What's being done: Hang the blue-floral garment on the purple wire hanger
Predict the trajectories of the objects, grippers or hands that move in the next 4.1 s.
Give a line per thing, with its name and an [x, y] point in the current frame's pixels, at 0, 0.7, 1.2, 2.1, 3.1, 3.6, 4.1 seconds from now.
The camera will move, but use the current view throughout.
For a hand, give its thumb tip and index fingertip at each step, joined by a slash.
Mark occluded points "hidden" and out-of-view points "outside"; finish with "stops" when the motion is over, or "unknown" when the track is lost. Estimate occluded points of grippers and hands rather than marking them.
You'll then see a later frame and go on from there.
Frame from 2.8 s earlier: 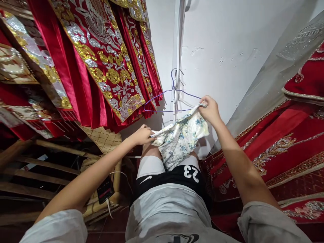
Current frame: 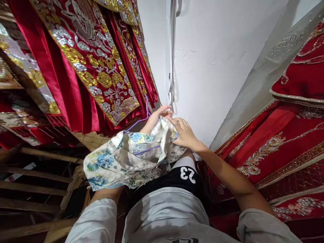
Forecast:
blue-floral white garment: [137, 157] [166, 132] [167, 129] [166, 126] [169, 125] [173, 148] [177, 145]
purple wire hanger: [147, 127] [169, 100] stops
left hand: [165, 105]/[171, 109] [164, 142]/[158, 132] unknown
right hand: [169, 138]/[167, 116] [172, 127]/[174, 111] [168, 145]/[171, 150] [173, 109]/[174, 114] [169, 136]/[170, 140] [173, 136]/[171, 143] [178, 133]/[177, 130]

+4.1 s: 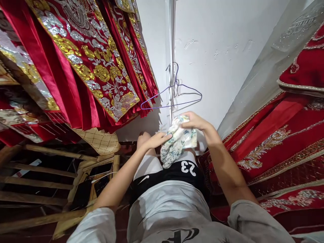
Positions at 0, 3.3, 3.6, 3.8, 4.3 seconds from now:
blue-floral white garment: [178, 140] [160, 123] [160, 125] [160, 124] [167, 120]
right hand: [180, 128]/[178, 125] [177, 129]/[175, 138] [169, 143]/[175, 146] [169, 141]/[172, 145] [170, 133]/[170, 138]

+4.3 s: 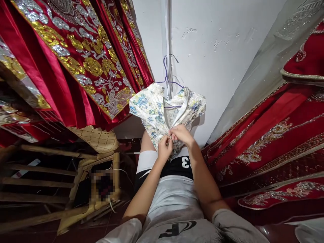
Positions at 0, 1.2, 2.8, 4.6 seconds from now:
blue-floral white garment: [166, 116] [170, 118] [163, 133] [171, 123]
left hand: [172, 140]/[171, 142] [137, 106]/[140, 110] unknown
right hand: [169, 130]/[169, 134] [168, 128]/[168, 133] [179, 108]/[179, 109] [207, 99]/[199, 100]

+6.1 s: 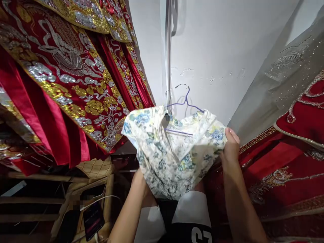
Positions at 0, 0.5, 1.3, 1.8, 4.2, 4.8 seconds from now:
blue-floral white garment: [171, 150] [169, 159] [157, 156] [165, 143] [171, 144] [175, 160]
purple wire hanger: [183, 113] [167, 122] stops
right hand: [225, 127]/[222, 129] [209, 143]/[211, 137] [176, 175]/[177, 186] [169, 177]/[167, 187] [174, 164]/[176, 171] [176, 179]/[179, 186]

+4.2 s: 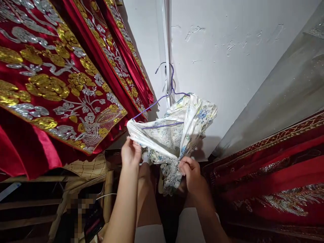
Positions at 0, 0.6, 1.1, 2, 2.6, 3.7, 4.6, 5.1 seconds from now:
blue-floral white garment: [175, 138] [180, 158] [173, 181] [167, 157] [173, 147] hidden [120, 202] [155, 153]
purple wire hanger: [170, 105] [170, 105] [170, 105] [170, 105] [170, 105] [170, 105] [125, 133] [155, 117]
left hand: [132, 134]/[132, 135] [158, 150]/[159, 153] [186, 181]/[198, 179] [135, 155]/[136, 155] [145, 131]/[143, 133] unknown
right hand: [180, 164]/[182, 172] [183, 180]/[186, 188] [179, 148]/[175, 164] [186, 125]/[186, 130] [200, 125]/[201, 131] unknown

